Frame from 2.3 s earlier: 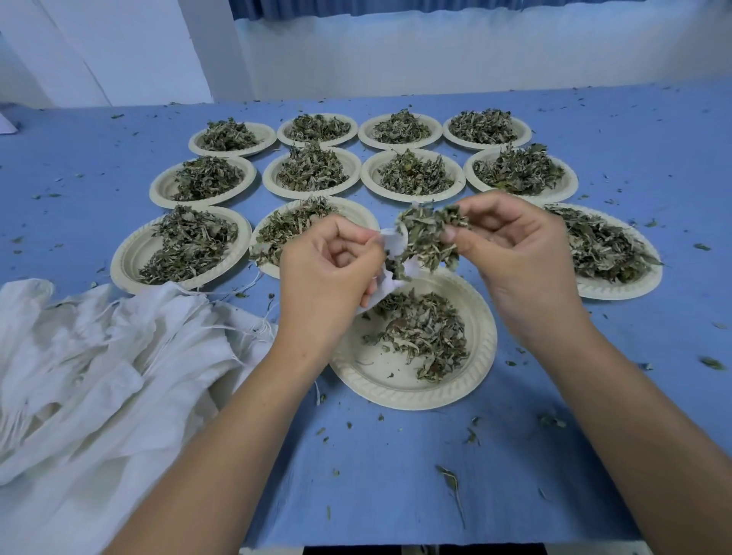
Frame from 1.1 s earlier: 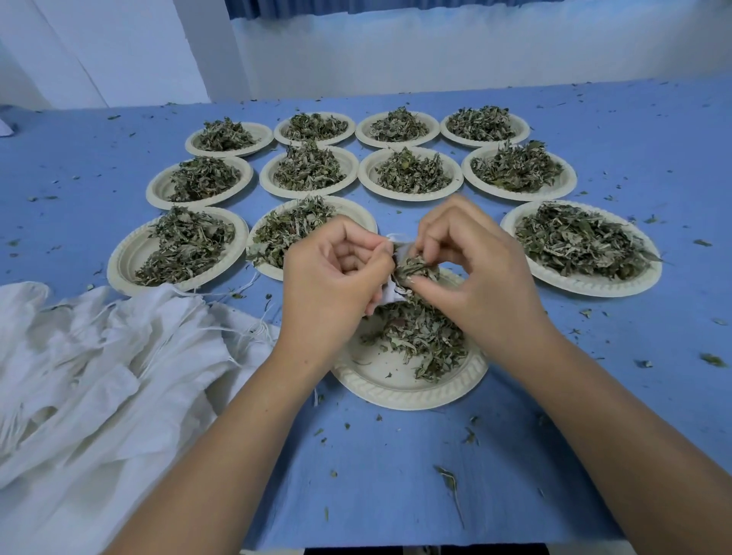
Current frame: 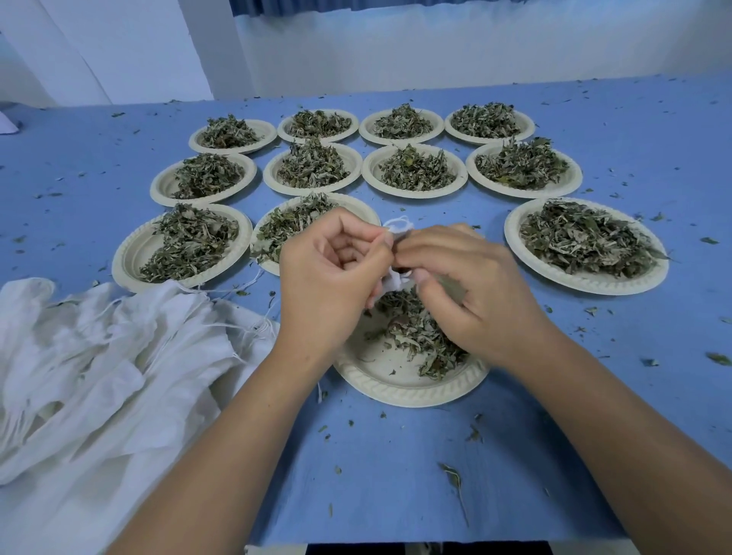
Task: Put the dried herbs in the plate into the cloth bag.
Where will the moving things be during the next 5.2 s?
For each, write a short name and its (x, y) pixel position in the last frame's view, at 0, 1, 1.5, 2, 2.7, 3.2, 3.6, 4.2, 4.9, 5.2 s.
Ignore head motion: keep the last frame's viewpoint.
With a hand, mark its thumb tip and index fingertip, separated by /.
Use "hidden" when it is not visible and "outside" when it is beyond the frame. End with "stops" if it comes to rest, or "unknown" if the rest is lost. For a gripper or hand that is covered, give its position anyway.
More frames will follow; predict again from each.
white drawstring cloth bag: (392, 269) (389, 274) (384, 263) (383, 259) (380, 257) (393, 281) (389, 275) (387, 275) (377, 252) (376, 252)
bunch of dried herbs: (421, 332) (421, 332) (421, 332) (402, 331) (414, 307) (416, 291) (410, 323) (410, 323) (400, 325) (405, 346)
left hand: (386, 233)/(384, 243) (394, 237)/(389, 244) (370, 227)/(372, 235) (362, 226)/(365, 232) (359, 226)/(361, 230) (395, 241)/(396, 249) (385, 234)/(385, 244) (387, 237)/(384, 246) (345, 217)/(347, 226) (345, 217)/(347, 226)
right hand: (415, 260)/(390, 255) (395, 280)/(396, 285) (457, 209)/(415, 253) (395, 364)/(372, 321) (406, 297)/(402, 278) (406, 264)/(403, 247) (401, 271)/(390, 255) (403, 268)/(391, 272) (375, 314)/(365, 298) (384, 305)/(371, 310)

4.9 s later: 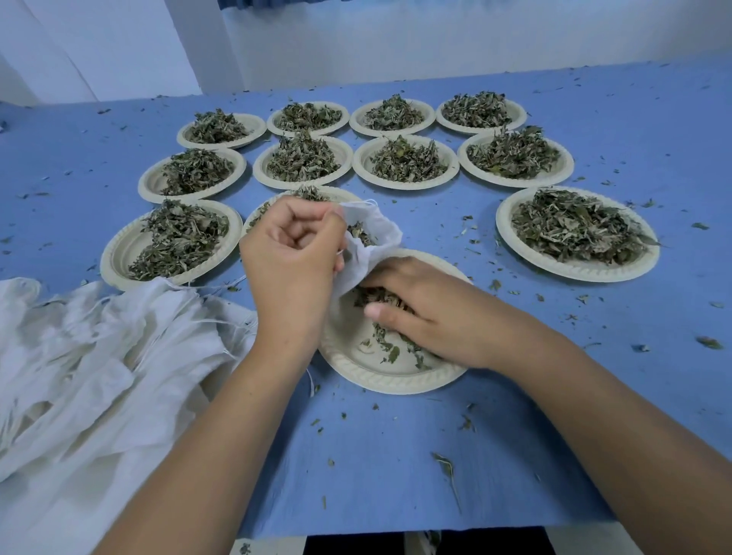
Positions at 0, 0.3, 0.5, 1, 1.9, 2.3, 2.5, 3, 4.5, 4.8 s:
white drawstring cloth bag: (366, 244) (366, 244) (363, 244) (365, 243) (381, 257) (388, 264) (386, 270) (388, 269) (385, 262) (385, 269)
bunch of dried herbs: (391, 317) (396, 338) (412, 344) (406, 342) (429, 236) (407, 257) (406, 256) (398, 249) (390, 348) (390, 348)
left hand: (333, 209)/(335, 218) (333, 209)/(335, 218) (330, 208)/(335, 217) (332, 208)/(336, 216) (363, 228)/(370, 235) (380, 236)/(383, 241) (383, 236)/(384, 242) (384, 235)/(384, 243) (382, 225)/(379, 235) (380, 223)/(376, 230)
right hand: (366, 306)/(356, 291) (375, 297)/(362, 302) (374, 289)/(371, 329) (412, 327)/(393, 296) (428, 248)/(424, 219) (407, 263)/(390, 237) (410, 258)/(404, 247) (405, 259)/(419, 242) (375, 304)/(364, 282) (396, 249)/(388, 262)

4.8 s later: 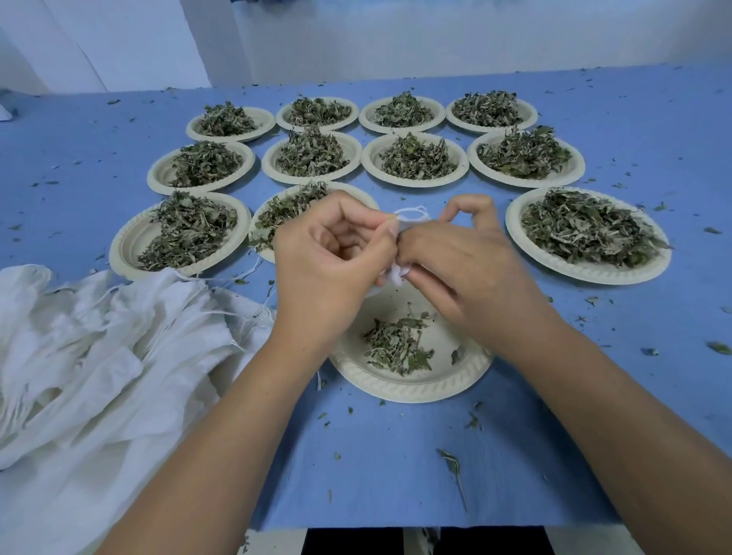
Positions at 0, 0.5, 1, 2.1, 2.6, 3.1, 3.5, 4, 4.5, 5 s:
white drawstring cloth bag: (396, 266) (384, 242) (383, 239) (384, 238) (390, 271) (395, 270) (393, 253) (389, 245) (380, 237) (379, 231)
bunch of dried herbs: (398, 346) (398, 346) (398, 346) (383, 320) (416, 234) (407, 246) (404, 248) (392, 242) (375, 238) (373, 232)
left hand: (392, 219)/(388, 226) (357, 208)/(362, 211) (356, 207)/(361, 213) (357, 209)/(359, 215) (386, 225)/(387, 230) (394, 229)/(395, 233) (383, 219)/(381, 231) (370, 211)/(369, 224) (351, 209)/(356, 216) (347, 206)/(352, 212)
right hand: (407, 245)/(399, 258) (425, 249)/(447, 325) (395, 299)/(412, 358) (381, 330)/(369, 318) (409, 244)/(411, 221) (405, 254)/(409, 248) (408, 245)/(404, 231) (402, 256)/(415, 240) (398, 270)/(423, 258) (384, 336)/(392, 342)

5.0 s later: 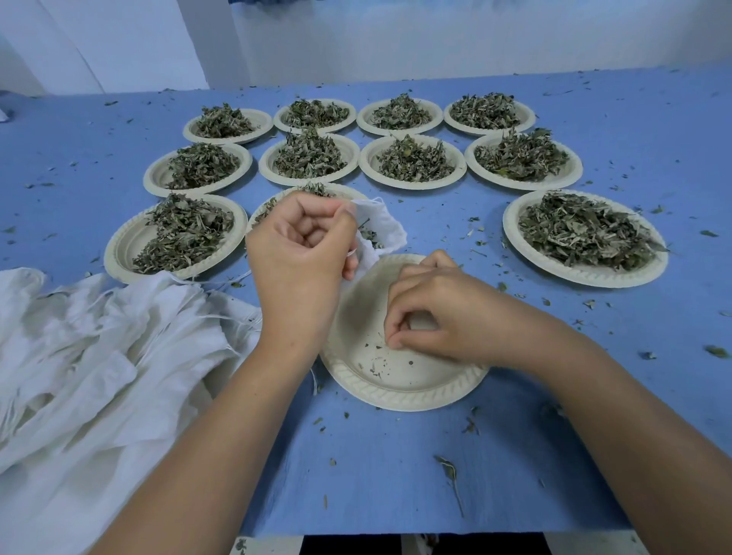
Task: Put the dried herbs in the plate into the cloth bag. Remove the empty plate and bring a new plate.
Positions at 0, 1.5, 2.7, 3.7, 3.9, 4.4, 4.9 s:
white drawstring cloth bag: (375, 235) (467, 208) (478, 211) stops
white drawstring cloth bag: hidden hidden hidden hidden hidden (188, 404) (255, 387)
beige paper plate: (586, 238) (586, 238) (590, 238) (455, 330) (432, 351) (432, 323) (434, 328)
bunch of dried herbs: (369, 235) hidden (476, 240) stops
bunch of dried herbs: (587, 231) (587, 231) (601, 224) (464, 320) (444, 349) (437, 314) (440, 318)
left hand: (344, 209)/(348, 215) (374, 251)/(378, 246) (374, 269)/(379, 263) (313, 289)/(342, 278) (290, 320)/(285, 317) (247, 345)/(260, 336) (252, 275)/(253, 283)
right hand: (381, 340)/(389, 346) (443, 234)/(455, 255) (537, 264)/(538, 255) (390, 342)/(380, 329) (363, 372)/(375, 385) (349, 366)/(394, 358) (321, 320)/(301, 315)

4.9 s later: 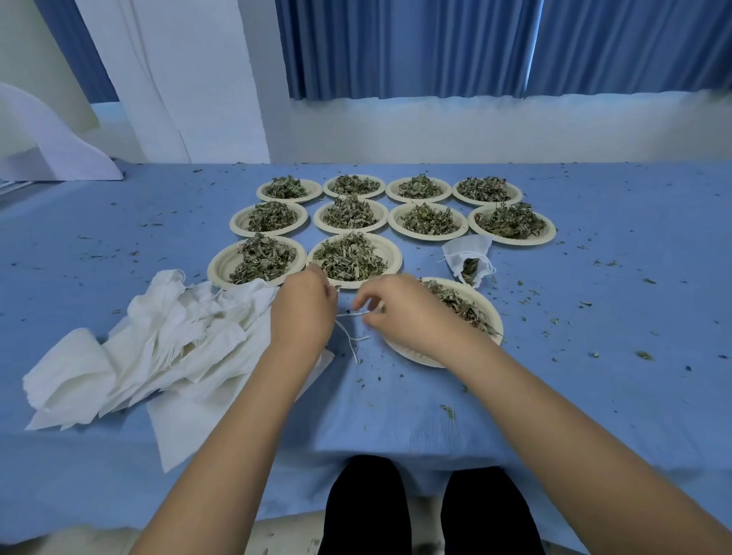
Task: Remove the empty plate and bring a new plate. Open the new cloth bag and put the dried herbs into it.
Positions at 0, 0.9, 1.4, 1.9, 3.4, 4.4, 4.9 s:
white drawstring cloth bag: (315, 360) (393, 279) (407, 270) (400, 273) (386, 219) (422, 255) (414, 253)
bunch of dried herbs: (457, 308) (457, 308) (457, 308) (457, 308) (457, 308) (463, 259) (445, 266)
left hand: (320, 283)/(320, 289) (359, 305)/(360, 294) (406, 221)/(398, 214) (393, 219)/(401, 214) (374, 220)/(380, 215) (424, 271)/(426, 272) (414, 270)/(424, 269)
right hand: (366, 312)/(352, 309) (408, 239)/(421, 255) (411, 241)/(408, 241) (416, 255)/(418, 251) (452, 303)/(446, 282) (459, 271)/(455, 243) (440, 272)/(438, 252)

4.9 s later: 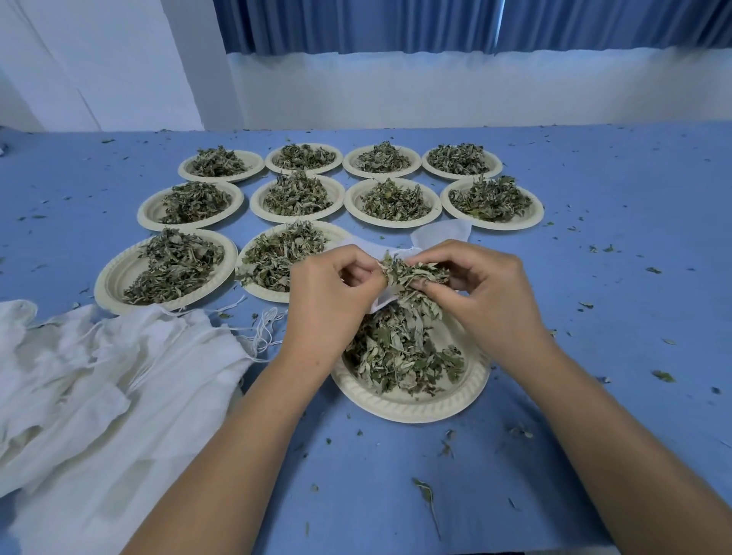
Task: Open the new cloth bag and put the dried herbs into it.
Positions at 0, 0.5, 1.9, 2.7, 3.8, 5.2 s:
white drawstring cloth bag: (372, 257) (328, 252) (392, 276) (397, 280) (382, 250) (390, 293)
bunch of dried herbs: (414, 280) (420, 286) (419, 278) (407, 276) (388, 349) (412, 280)
left hand: (372, 278)/(386, 280) (392, 267)/(392, 272) (390, 259)/(387, 267) (393, 259)/(391, 268) (357, 230)/(358, 241) (387, 261)/(386, 271)
right hand: (407, 284)/(403, 257) (412, 289)/(399, 267) (416, 281)/(409, 253) (448, 246)/(420, 265) (364, 357)/(347, 308) (410, 293)/(410, 267)

